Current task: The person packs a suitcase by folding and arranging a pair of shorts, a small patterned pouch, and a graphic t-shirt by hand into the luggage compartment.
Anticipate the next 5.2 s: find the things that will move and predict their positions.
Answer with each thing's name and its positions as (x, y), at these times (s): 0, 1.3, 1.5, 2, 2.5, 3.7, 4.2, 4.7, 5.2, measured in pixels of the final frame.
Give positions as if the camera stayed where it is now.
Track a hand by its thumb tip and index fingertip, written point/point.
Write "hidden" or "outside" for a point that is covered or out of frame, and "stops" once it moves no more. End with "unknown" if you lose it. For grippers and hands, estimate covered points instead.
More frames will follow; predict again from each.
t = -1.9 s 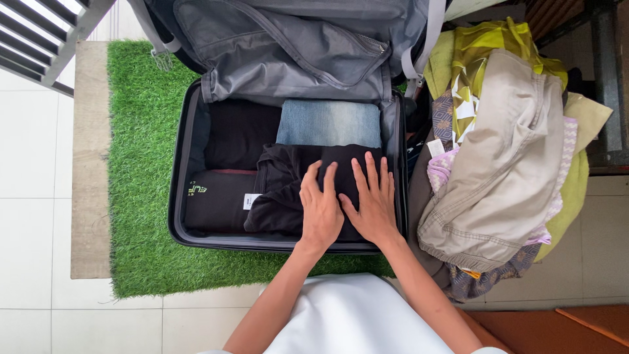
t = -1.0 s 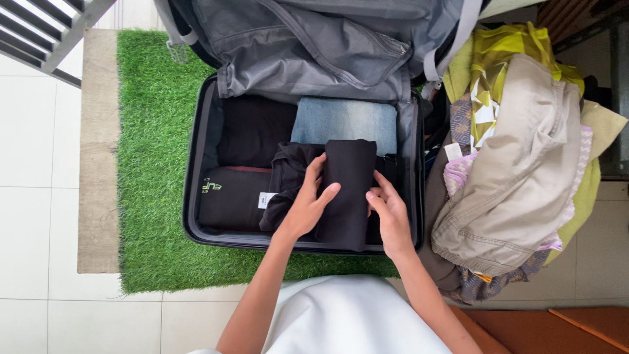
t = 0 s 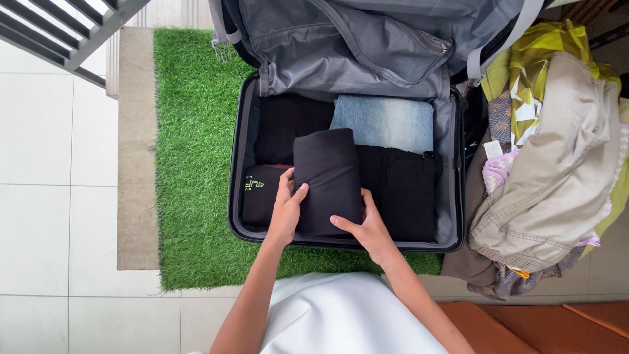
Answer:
black folded garment: (327, 183) (298, 147) (297, 139) (295, 133) (290, 128) (297, 126) (296, 126) (293, 127) (292, 128)
left hand: (304, 185)/(298, 169) (261, 147)/(252, 133) (261, 144)/(252, 125) (259, 122)/(248, 102) (260, 124)/(239, 95) (277, 116)/(268, 93) (277, 117)/(269, 95) (280, 166)/(291, 149) (295, 163)/(285, 166)
right hand: (332, 220)/(348, 190) (333, 154)/(344, 130) (334, 139)/(348, 114) (327, 147)/(347, 116) (288, 155)/(294, 120) (292, 141)/(304, 108) (313, 132)/(324, 104) (326, 167)/(330, 160) (327, 163)/(329, 159)

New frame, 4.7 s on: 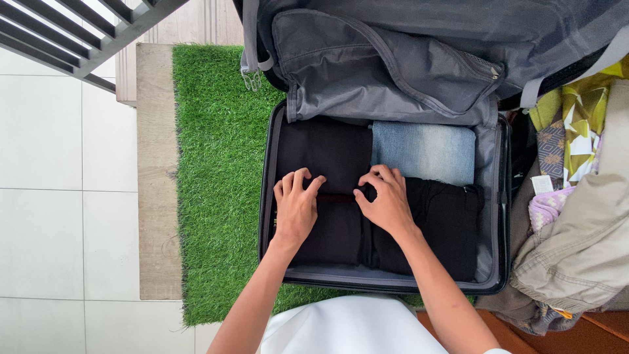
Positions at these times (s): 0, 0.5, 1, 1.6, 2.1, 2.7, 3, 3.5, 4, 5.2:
beige shorts: (590, 231) (590, 231) (590, 231) (590, 231) (590, 231) (590, 231) (590, 231) outside outside (606, 296)
left hand: (310, 195)/(322, 178) (325, 192)/(314, 193) (347, 215)/(346, 193) (416, 270)/(425, 259) (523, 297)/(544, 286) (550, 295)/(602, 271) (546, 290)/(599, 268) (558, 291)/(601, 273) (565, 293)/(598, 271) (420, 292)/(429, 250)
right hand: (356, 195)/(361, 187) (357, 189)/(359, 184) (360, 215)/(354, 193) (422, 273)/(418, 260) (530, 300)/(529, 289) (546, 295)/(582, 275) (538, 286)/(575, 270) (548, 284)/(568, 272) (575, 285)/(583, 273) (424, 268)/(420, 261)

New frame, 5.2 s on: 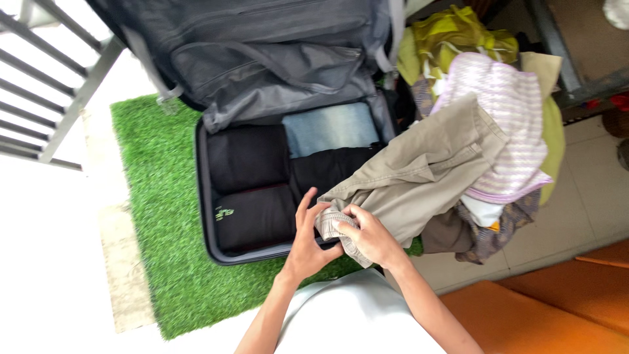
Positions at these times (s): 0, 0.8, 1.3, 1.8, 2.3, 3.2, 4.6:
beige shorts: (413, 177) (344, 189) (322, 191) (317, 192) (302, 162) (307, 152) (302, 167)
left hand: (341, 245)/(329, 205) (248, 213)/(254, 203) (220, 193)/(217, 185) (220, 174)/(218, 173) (210, 135)/(206, 133) (257, 207)/(240, 201) (275, 266)/(267, 268)
right hand: (336, 223)/(337, 221) (327, 228)/(329, 197) (356, 186)/(357, 179) (357, 142)/(362, 139) (341, 74)/(344, 67) (349, 188)/(348, 175) (350, 255)/(346, 247)

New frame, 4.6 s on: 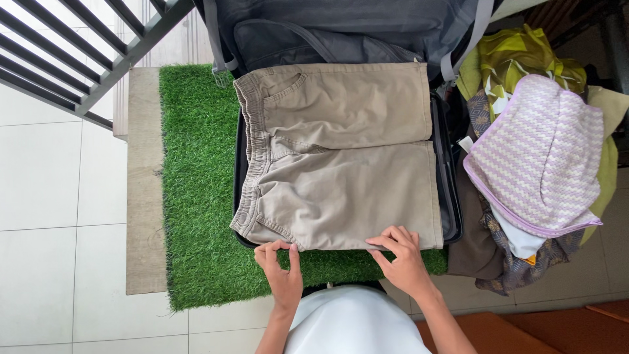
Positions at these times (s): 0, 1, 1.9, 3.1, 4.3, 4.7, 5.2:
beige shorts: (339, 155) (341, 169) (339, 170) (340, 139) (336, 114) (339, 112) (341, 109)
left hand: (295, 247)/(287, 247) (275, 262)/(277, 272) (244, 242)/(246, 246) (249, 163)/(237, 159) (312, 166)/(321, 171) (310, 156)/(314, 156) (271, 137)/(278, 135)
right hand: (371, 252)/(369, 243) (415, 265)/(437, 251) (433, 258)/(426, 252) (455, 156)/(450, 159) (390, 157)/(388, 150) (352, 164)/(335, 165) (401, 122)/(394, 122)

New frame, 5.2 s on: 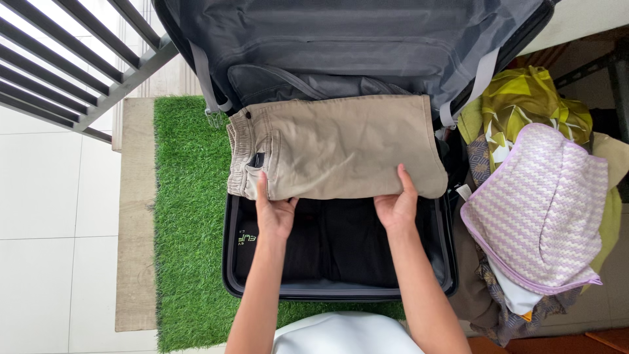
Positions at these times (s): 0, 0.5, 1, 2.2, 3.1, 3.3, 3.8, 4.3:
beige shorts: (339, 148) (341, 168) (339, 218) (332, 220) (331, 214) stops
left hand: (266, 176)/(273, 170) (241, 191)/(244, 175) (255, 247)/(255, 236) (370, 173)/(355, 163) (363, 171)/(362, 163) (362, 172)/(362, 157) (318, 180)/(317, 166) (332, 229)/(325, 204)
right hand: (402, 165)/(395, 160) (420, 177)/(404, 163) (422, 242)/(415, 230) (392, 202)/(413, 185) (421, 168)/(427, 160) (412, 174)/(420, 162) (410, 175)/(422, 156) (335, 238)/(343, 209)

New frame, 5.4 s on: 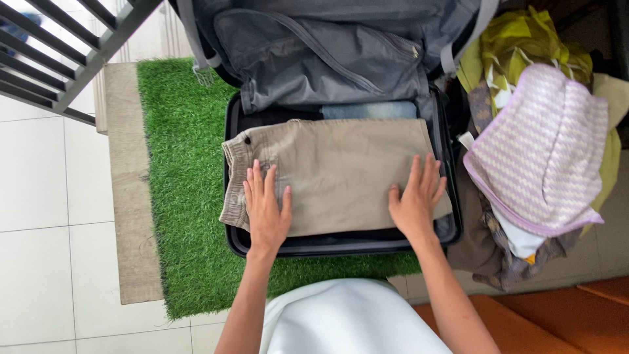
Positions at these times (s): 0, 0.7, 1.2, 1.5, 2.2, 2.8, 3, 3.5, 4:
left hand: (288, 189)/(271, 166) (282, 169)/(271, 143) (284, 160)/(265, 138) (285, 161)/(265, 138) (286, 160)/(268, 137) (272, 187)/(274, 181) (276, 217)/(279, 213) (272, 231)/(246, 224) (264, 212)/(253, 201)
right hand: (392, 185)/(417, 155) (317, 171)/(327, 138) (352, 162)/(366, 136) (314, 184)/(320, 152) (332, 179)/(343, 149) (307, 182)/(320, 148) (288, 184)/(300, 149) unknown

